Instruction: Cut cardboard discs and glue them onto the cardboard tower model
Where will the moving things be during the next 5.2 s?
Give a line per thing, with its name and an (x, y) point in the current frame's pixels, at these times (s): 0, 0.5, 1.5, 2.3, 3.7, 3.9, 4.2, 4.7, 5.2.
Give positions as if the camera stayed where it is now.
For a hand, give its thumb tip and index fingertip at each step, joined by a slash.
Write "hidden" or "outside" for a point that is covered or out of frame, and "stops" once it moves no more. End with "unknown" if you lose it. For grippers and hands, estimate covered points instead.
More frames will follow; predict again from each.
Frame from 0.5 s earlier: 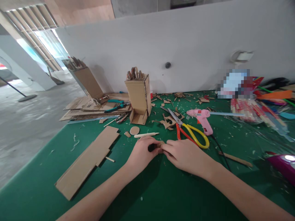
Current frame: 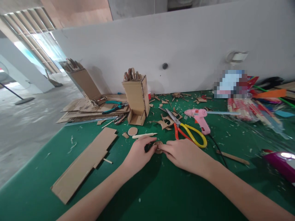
large cardboard disc: (159, 149) (158, 148) (163, 147) (159, 150) (163, 153) stops
left hand: (156, 145)/(159, 140) (160, 151)/(156, 148) (162, 146)/(162, 139) (158, 149)/(161, 149) (158, 152)/(160, 153) (157, 152)/(162, 148) (158, 152)/(162, 151) (159, 152)/(162, 156) (159, 152)/(162, 156)
right hand: (166, 150)/(160, 150) (163, 149)/(164, 150) (172, 147)/(162, 146) (163, 154)/(162, 153) (166, 148)/(164, 149) (174, 128)/(185, 146) (177, 119)/(188, 138) (165, 130)/(175, 145) (165, 130)/(174, 145)

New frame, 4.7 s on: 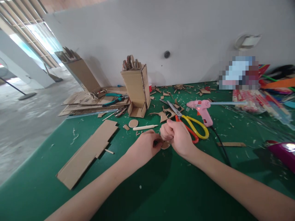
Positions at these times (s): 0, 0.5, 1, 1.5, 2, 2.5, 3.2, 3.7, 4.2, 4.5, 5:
large cardboard disc: (165, 144) (165, 144) (165, 144) (167, 137) (166, 132) (170, 130) (154, 126) (157, 130) (156, 137) (154, 137) (157, 137)
thin pointed metal tool: hidden hidden hidden (170, 133) (174, 126) (175, 123) hidden hidden hidden (153, 157) (154, 150)
left hand: (159, 143)/(162, 147) (159, 143)/(163, 147) (159, 143)/(162, 146) (165, 141)/(165, 132) (164, 132)/(161, 128) (168, 142)/(164, 127) (159, 136)/(154, 119) (162, 135)/(159, 126) (159, 141)/(156, 133) (155, 140)/(157, 133) (154, 134)/(154, 129)
right hand: (166, 120)/(176, 136) (165, 121)/(175, 135) (161, 121)/(170, 133) (179, 110)/(188, 125) (185, 107)/(183, 118) (178, 109)/(174, 120) (160, 129)/(163, 137) (156, 140)/(151, 146) (154, 145)/(150, 150) (153, 145)/(152, 152) (159, 127)/(160, 141)

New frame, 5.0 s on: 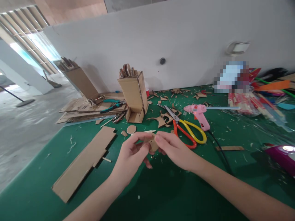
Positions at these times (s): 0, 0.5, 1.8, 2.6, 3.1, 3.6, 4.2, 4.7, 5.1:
large cardboard disc: (153, 145) (150, 146) (158, 152) (161, 157) (152, 162) (151, 157) (149, 160) stops
small cardboard disc: (172, 131) (172, 131) (172, 131) (172, 131) (172, 131) (172, 131) (162, 130) (153, 129) (150, 129)
thin pointed metal tool: (151, 158) (158, 182) (159, 165) (160, 172) (159, 179) (169, 113) (184, 112) (172, 119) (159, 137)
left hand: (151, 142)/(151, 137) (151, 142)/(151, 151) (156, 152)/(162, 147) (156, 154)/(164, 148) (158, 159)/(164, 154) (152, 149)/(158, 147) (174, 139)/(176, 120) (153, 133)/(157, 127) (152, 133)/(152, 130)
right hand: (156, 135)/(157, 149) (150, 138)/(153, 154) (153, 136)/(157, 146) (155, 138)/(162, 153) (156, 137)/(165, 155) (180, 112)/(176, 117) (186, 104)/(184, 111) (176, 116)/(170, 122) (166, 143)/(163, 148)

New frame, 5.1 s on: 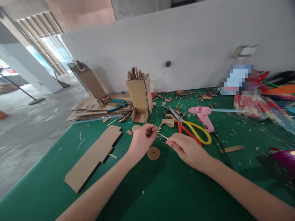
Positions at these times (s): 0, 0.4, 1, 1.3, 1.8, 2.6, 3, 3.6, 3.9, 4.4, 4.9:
small cardboard disc: (155, 129) (155, 130) (156, 132) (156, 133) (157, 134) hidden hidden hidden hidden (136, 146) (136, 146)
thin pointed metal tool: (164, 136) (163, 136) (163, 138) (162, 139) (163, 138) (165, 139) (164, 144) (181, 124) (181, 122) (180, 123) (173, 127)
left hand: (156, 133)/(157, 130) (157, 134)/(158, 132) (155, 135)/(158, 134) (155, 137)/(158, 134) (155, 138)/(159, 135) (160, 140)/(163, 137) (158, 146)/(159, 147) (150, 141)/(153, 140) (148, 134)/(153, 130) (132, 129)/(134, 126) (135, 135)/(141, 128)
right hand: (170, 142)/(168, 147) (169, 143)/(168, 148) (166, 144)/(166, 150) (165, 145)/(166, 152) (166, 142)/(167, 150) (167, 138)/(166, 142) (167, 138)/(166, 141) (190, 122)/(184, 122) (186, 121)/(181, 121) (183, 122)/(179, 123) (181, 125)/(177, 127)

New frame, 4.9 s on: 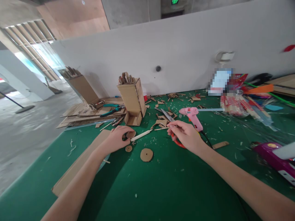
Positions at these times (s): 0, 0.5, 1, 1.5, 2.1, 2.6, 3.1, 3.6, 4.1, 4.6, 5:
large cardboard disc: (147, 155) (147, 155) (146, 156) (147, 154) (154, 143) (154, 141) (153, 142) (157, 156) (156, 156) hidden hidden
medium cardboard disc: (131, 134) (147, 155) (146, 155) (147, 153) (154, 144) (154, 142) (154, 143) (158, 157) (157, 158) hidden hidden
thin pointed metal tool: (164, 128) (164, 129) (166, 128) (174, 124) (172, 143) (171, 139) (170, 137) (171, 140) hidden hidden hidden
left hand: (128, 139)/(134, 131) (145, 161)/(154, 151) (143, 162)/(151, 153) (147, 160)/(152, 150) (150, 141)/(156, 140) (156, 139)/(157, 140) (155, 142)/(155, 135) (157, 154)/(160, 155) (157, 152)/(156, 152) (155, 159)/(156, 153) (159, 164)/(155, 155)
right hand: (170, 126)/(167, 128) (170, 126)/(167, 129) (168, 128)/(166, 129) (172, 123)/(170, 129) (160, 142)/(155, 134) (159, 141)/(154, 134) (161, 135)/(158, 135) (171, 129)/(175, 152) (159, 131)/(166, 148) (149, 142)/(158, 154) (150, 138)/(157, 151)

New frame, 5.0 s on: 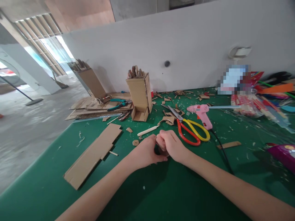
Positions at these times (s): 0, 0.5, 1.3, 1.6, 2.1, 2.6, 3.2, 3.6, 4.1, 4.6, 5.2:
large cardboard disc: hidden hidden (162, 147) (156, 137) (157, 129) (161, 134) (160, 140) (159, 145) (156, 131) (155, 131) (153, 125)
medium cardboard disc: hidden hidden hidden (155, 137) (157, 127) (160, 133) (160, 139) (158, 144) (155, 130) (154, 131) (151, 125)
left hand: (167, 159)/(163, 149) (167, 154)/(163, 148) (165, 154)/(160, 149) (156, 142)/(155, 135) (150, 133)/(156, 130) (154, 129)/(156, 131) (158, 131)/(157, 135) (160, 135)/(157, 139) (153, 127)/(156, 126) (163, 134)/(159, 128) (159, 128)/(155, 121)
right hand: (159, 132)/(167, 145) (160, 132)/(164, 148) (164, 128)/(169, 142) (163, 141)/(159, 136) (162, 134)/(161, 124) (164, 128)/(159, 130) (161, 130)/(158, 133) (158, 134)/(158, 138) (161, 132)/(157, 138) (157, 134)/(157, 142) (160, 135)/(163, 143)

